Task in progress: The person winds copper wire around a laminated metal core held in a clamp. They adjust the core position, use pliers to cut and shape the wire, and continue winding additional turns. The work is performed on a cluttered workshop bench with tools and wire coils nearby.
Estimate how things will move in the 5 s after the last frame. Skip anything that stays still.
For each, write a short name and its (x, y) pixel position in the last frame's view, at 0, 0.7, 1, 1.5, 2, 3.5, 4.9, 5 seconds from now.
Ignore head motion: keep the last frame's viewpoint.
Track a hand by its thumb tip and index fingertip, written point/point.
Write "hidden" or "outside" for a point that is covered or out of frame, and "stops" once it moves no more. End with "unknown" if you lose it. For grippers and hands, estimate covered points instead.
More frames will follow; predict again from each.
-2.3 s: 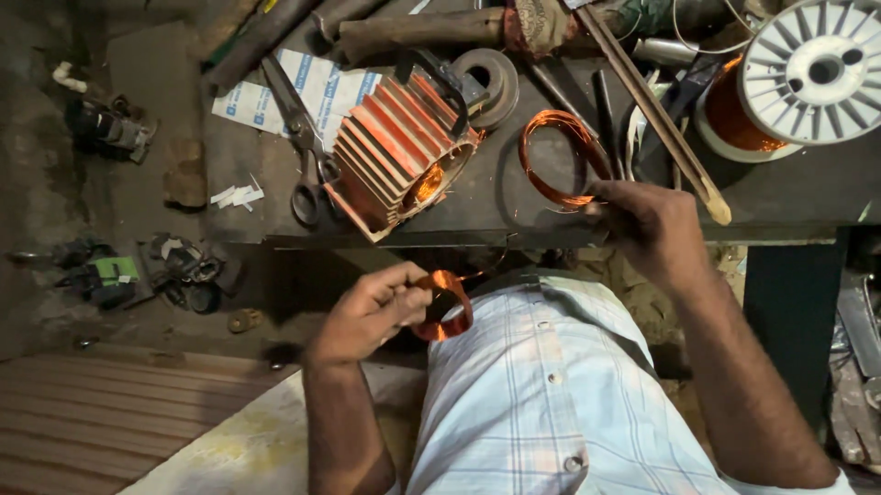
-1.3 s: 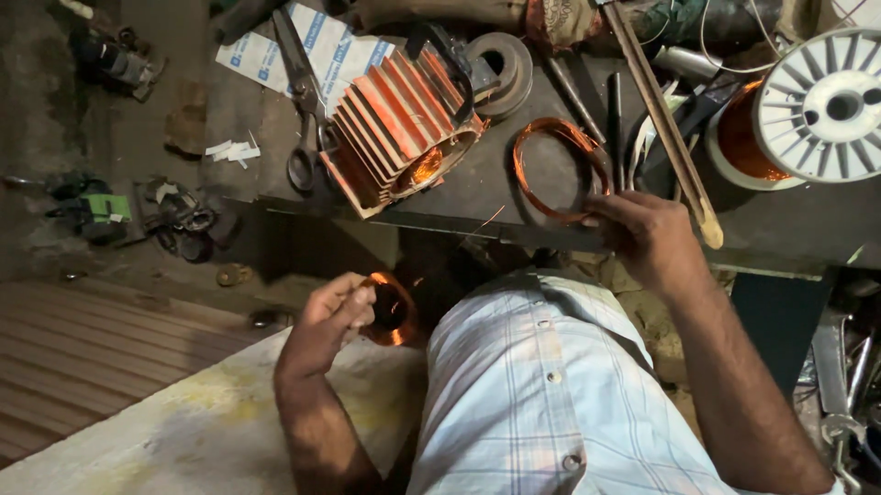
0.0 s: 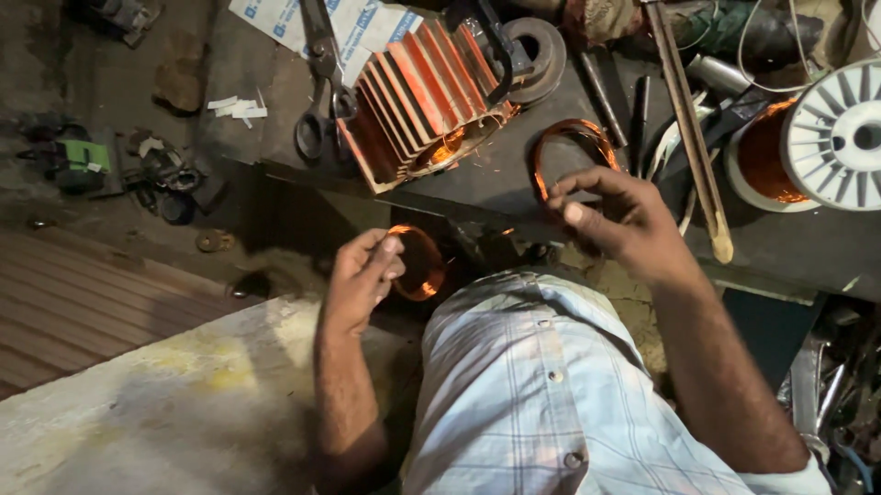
tightly wound copper wire coil: (414, 263) (508, 213) (517, 202) (517, 196) (522, 202) (737, 184) (493, 240) (486, 247)
left hand: (394, 241)/(400, 252) (506, 192)/(507, 196) (508, 189)/(517, 183) (505, 188)/(511, 179) (506, 189)/(511, 200) (419, 208)/(423, 200) (474, 229)/(468, 205) (468, 243)/(466, 220)
right hand: (565, 214)/(558, 194) (550, 261)/(529, 228) (545, 262)/(528, 234) (549, 203)/(546, 154) (530, 202)/(513, 167) (805, 190)/(839, 168) (492, 220)/(486, 193) (496, 214)/(492, 188)

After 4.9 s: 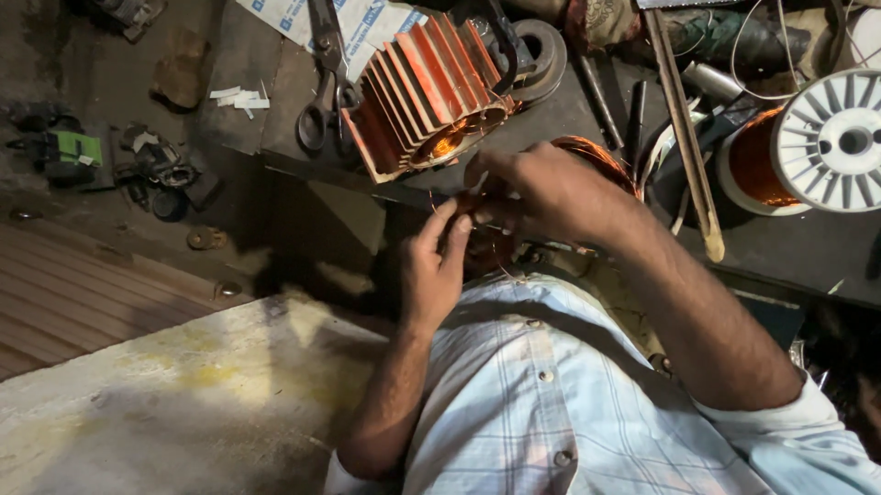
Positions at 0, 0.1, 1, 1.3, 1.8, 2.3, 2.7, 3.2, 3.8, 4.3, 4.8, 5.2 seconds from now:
tightly wound copper wire coil: (485, 234) (477, 242) (416, 367) (430, 387) (447, 376) (436, 317) (458, 285) (536, 271) (552, 223) (569, 201) (574, 191) (596, 245)
left hand: (466, 223)/(459, 201) (459, 236)/(458, 215) (411, 353)/(416, 347) (422, 391)/(434, 379) (432, 385)/(448, 366) (407, 328)/(417, 295) (435, 281)/(445, 256) (482, 250)/(500, 236) (499, 201)/(509, 207) (532, 191)/(544, 186) (592, 224)/(608, 195) (558, 228)/(597, 226)
right hand: (485, 213)/(478, 186) (488, 206)/(485, 181) (596, 222)/(594, 202) (538, 294)/(532, 274) (521, 275)/(526, 249) (512, 241)/(518, 191) (558, 234)/(555, 210) (608, 286)/(624, 251) (572, 298)/(587, 259) (590, 304)/(594, 250) (583, 275)/(588, 259) (601, 317)/(599, 315)

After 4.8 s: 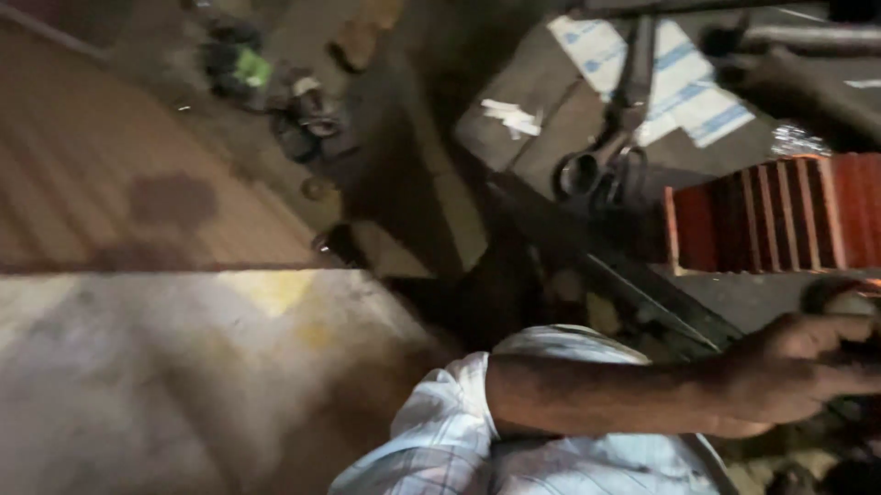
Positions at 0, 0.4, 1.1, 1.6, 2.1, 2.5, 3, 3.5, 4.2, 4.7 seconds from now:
tightly wound copper wire coil: (854, 337) outside outside outside outside outside outside outside outside outside
left hand: (879, 383)/outside outside outside outside outside outside outside outside outside outside
right hand: (833, 427)/(831, 408) (877, 492)/(864, 485) outside outside/(880, 480) outside outside outside outside outside outside

